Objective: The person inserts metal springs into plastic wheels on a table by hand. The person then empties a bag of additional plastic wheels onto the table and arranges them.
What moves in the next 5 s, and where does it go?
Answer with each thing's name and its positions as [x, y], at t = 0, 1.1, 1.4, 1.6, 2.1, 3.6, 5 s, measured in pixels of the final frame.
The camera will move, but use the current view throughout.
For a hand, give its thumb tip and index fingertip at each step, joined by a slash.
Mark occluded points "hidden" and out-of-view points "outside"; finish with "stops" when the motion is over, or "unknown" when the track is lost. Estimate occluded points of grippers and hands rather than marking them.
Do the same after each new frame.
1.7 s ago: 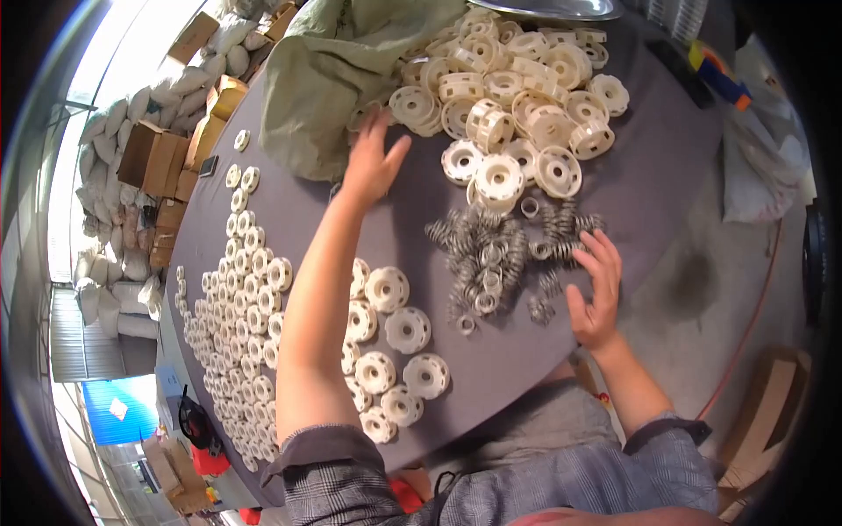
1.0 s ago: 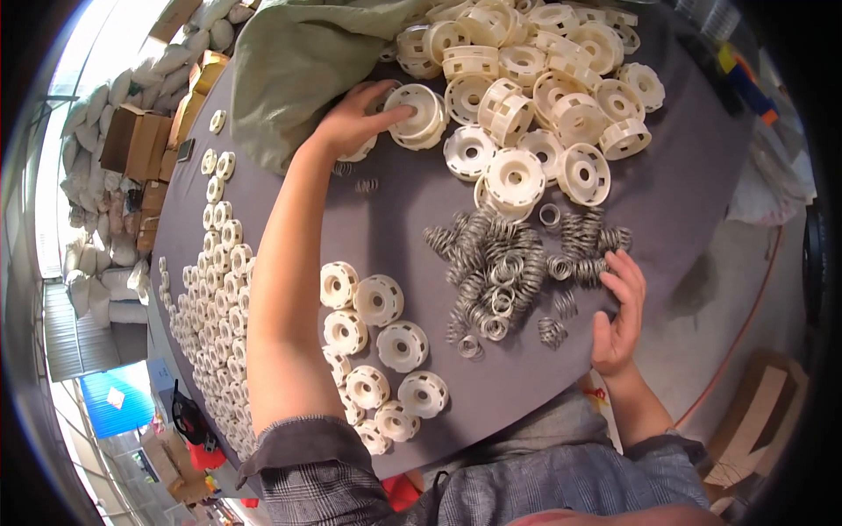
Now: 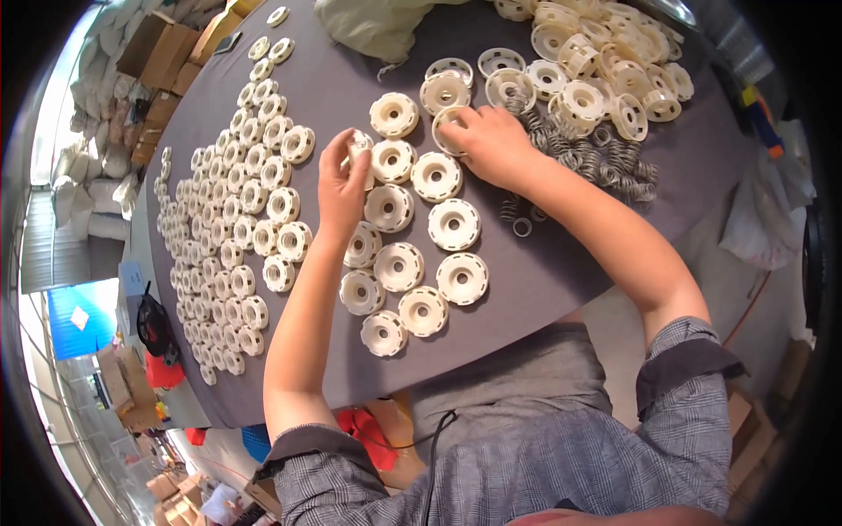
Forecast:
white plastic wheel: [454, 130] [456, 133] [457, 160] [481, 189] stops
white plastic wheel: [445, 92] [445, 92] [445, 92] [453, 96] [465, 123] [474, 141] [474, 141]
white plastic wheel: hidden [386, 108] [369, 119] [366, 101] [415, 101] stops
bunch of metal springs: hidden hidden hidden hidden hidden [587, 149] [532, 260]
left hand: [370, 157]/[352, 132] [402, 124]/[383, 82] [373, 105]/[367, 102] [381, 96]/[362, 86] [459, 135]/[460, 100] [333, 66]/[322, 68] [526, 305]/[533, 275]
right hand: [466, 152]/[446, 131] [443, 117]/[456, 100] [458, 164]/[455, 133] [447, 137]/[451, 111] [579, 118]/[567, 113] [586, 140]/[579, 138] [532, 225]/[509, 236]

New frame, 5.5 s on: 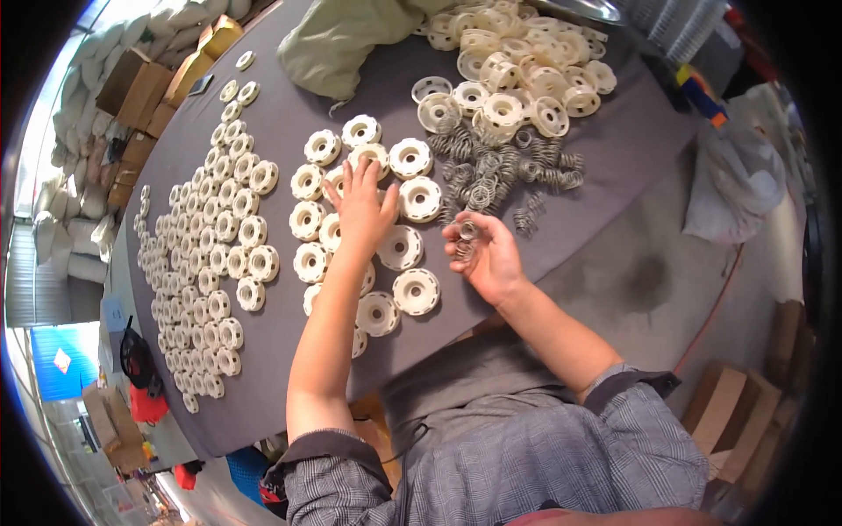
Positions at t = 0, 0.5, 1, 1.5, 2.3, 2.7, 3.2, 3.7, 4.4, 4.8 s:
bunch of metal springs: [466, 241] [456, 241] [430, 252] [407, 261] [435, 250] [417, 273] [376, 328] [401, 331] [403, 327] hidden
left hand: [394, 189]/[373, 162] [457, 262]/[447, 229] [412, 299]/[393, 301] [409, 294]/[391, 296] [325, 338]/[335, 321] [322, 309]/[308, 295] [380, 341]/[361, 315] [345, 346]/[332, 328] [351, 344]/[337, 337] [392, 341]/[383, 319]
right hand: [473, 215]/[458, 217] [467, 202]/[447, 221] [405, 241]/[403, 256] [413, 220]/[411, 238] [435, 217]/[422, 246] [416, 244]/[413, 269] [362, 313]/[370, 331] [380, 294]/[376, 328] [385, 287]/[378, 319] [376, 313]/[369, 291]

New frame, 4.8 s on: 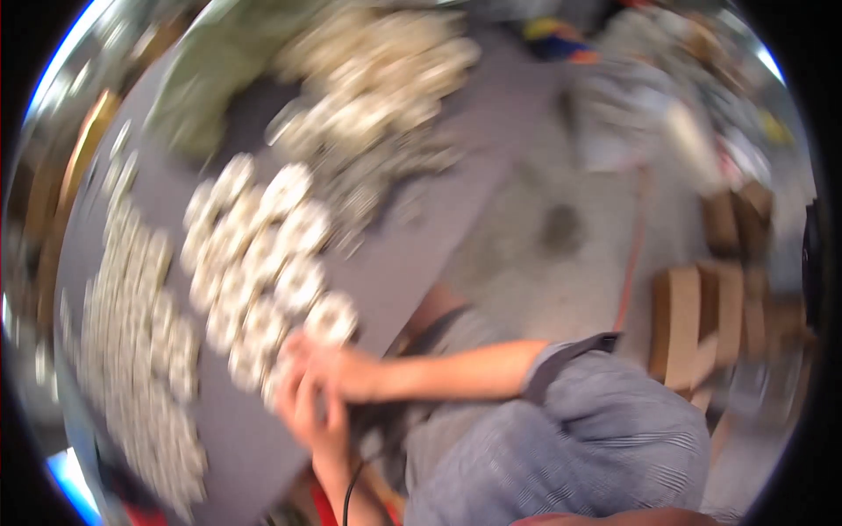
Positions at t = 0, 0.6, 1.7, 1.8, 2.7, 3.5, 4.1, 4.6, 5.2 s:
metal coil spring: hidden hidden hidden hidden [409, 209] [409, 209] [405, 227] [374, 247] [342, 274]
left hand: [328, 387]/[309, 369] [312, 364]/[291, 354] [306, 375]/[291, 366] [304, 376]/[289, 368] [331, 346]/[322, 338] [286, 288]/[283, 283] [323, 297]/[322, 280] [293, 305]/[305, 293] [266, 308]/[247, 296]
right hand: [298, 367]/[284, 347] [289, 352]/[302, 368] [374, 251]/[373, 260] [368, 254]/[366, 251] [356, 270]/[352, 264] [374, 248]/[365, 239] [400, 238]/[396, 220] [373, 243]/[365, 242] [344, 264]/[340, 260]

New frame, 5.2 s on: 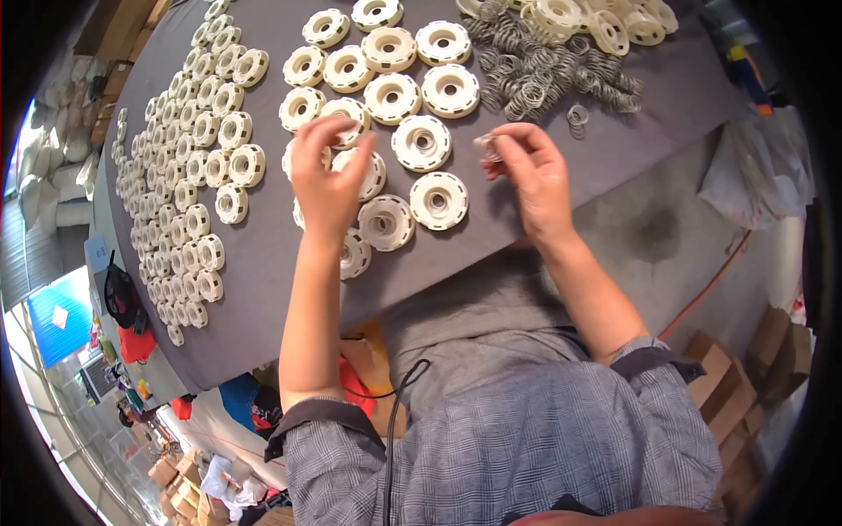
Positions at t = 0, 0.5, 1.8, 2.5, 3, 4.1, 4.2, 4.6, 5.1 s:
cluster of metal springs: hidden hidden hidden [535, 98] [540, 120] [523, 141] [501, 143] [472, 153] [530, 146]
left hand: [379, 146]/[364, 123] [354, 181]/[340, 157] [304, 161]/[285, 155] [386, 149]/[379, 145] [534, 142]/[535, 100] [314, 121]/[299, 105] [378, 140]/[367, 111] [455, 168]/[459, 132] [346, 110]/[337, 79]
right hand: [500, 139]/[494, 133] [537, 141]/[528, 137] [486, 162]/[478, 139] [527, 108]/[531, 89] [553, 126]/[546, 110] [523, 141]/[507, 119] [509, 144]/[490, 121] [492, 141]/[476, 130] [504, 135]/[508, 126]

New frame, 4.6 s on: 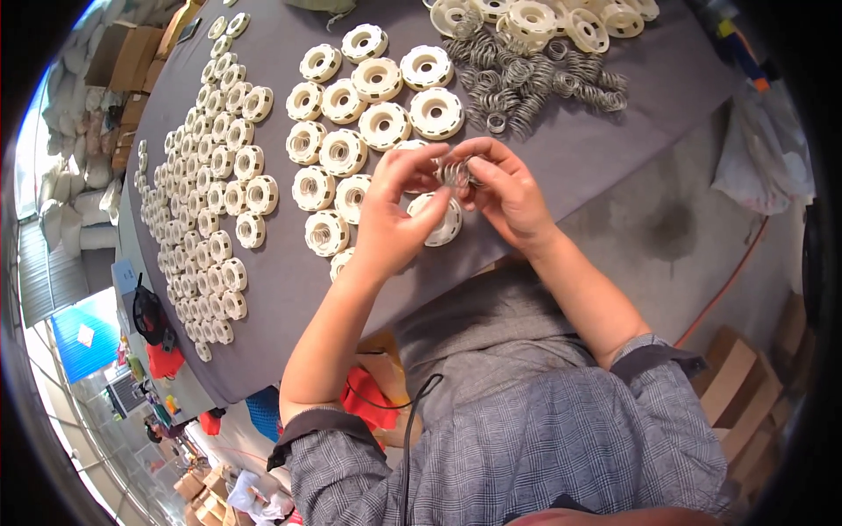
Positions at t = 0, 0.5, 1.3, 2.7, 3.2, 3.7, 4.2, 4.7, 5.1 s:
cluster of metal springs: [455, 174] [513, 159] [501, 161] [404, 84] [421, 62] [411, 70] [401, 77] hidden hidden
left hand: [441, 190]/[441, 156] [342, 144]/[332, 116] [305, 101]/[299, 101] [340, 116]/[333, 98] [376, 104]/[370, 67] [378, 91]/[370, 74] [409, 97]/[400, 56] [299, 68]/[291, 63] [306, 70]/[298, 65]
right hand: [472, 160]/[457, 152] [488, 152]/[490, 143] [484, 159]/[483, 141] [393, 95]/[400, 75] [410, 67]/[420, 59] [415, 58]/[425, 54] [406, 67]/[412, 63] [408, 82]/[410, 63] [391, 106]/[396, 93]

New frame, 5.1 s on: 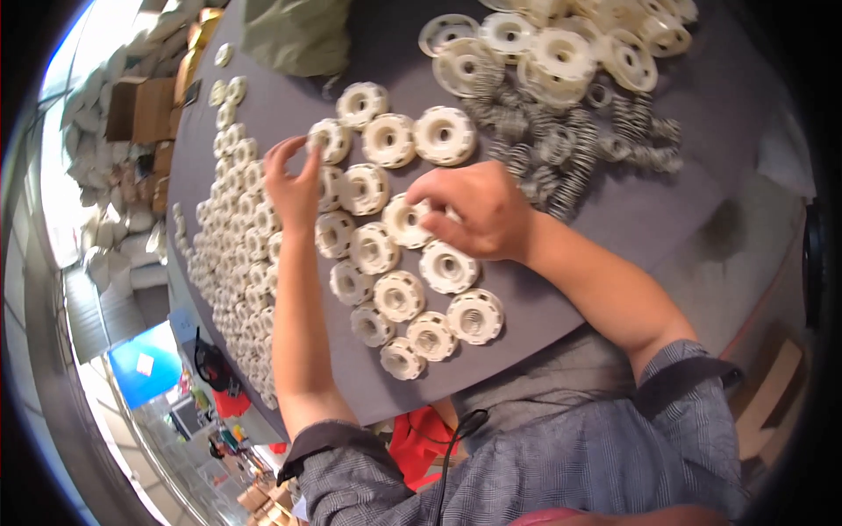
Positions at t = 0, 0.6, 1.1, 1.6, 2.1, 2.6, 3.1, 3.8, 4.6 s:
metal coil spring: hidden hidden hidden [392, 195] [398, 203] [390, 202] [391, 214] [360, 146] [367, 137]
metal coil spring: hidden hidden hidden [401, 193] [411, 197] [398, 199] [405, 211] [442, 123] [440, 125]
left hand: [317, 148]/[307, 143] [486, 167]/[493, 151] [410, 162]/[411, 137] [394, 218]/[376, 181] [397, 222]/[382, 196] [398, 221]/[375, 204] [377, 221]/[373, 219] [363, 161]/[348, 152] [364, 141]/[365, 129]
right hand: [412, 230]/[415, 205] [420, 331]/[416, 276] [423, 206]/[426, 191] [408, 205]/[395, 186] [413, 206]/[404, 188] [411, 206]/[409, 190] [414, 200]/[422, 201] [455, 117]/[459, 128] [449, 123]/[458, 133]

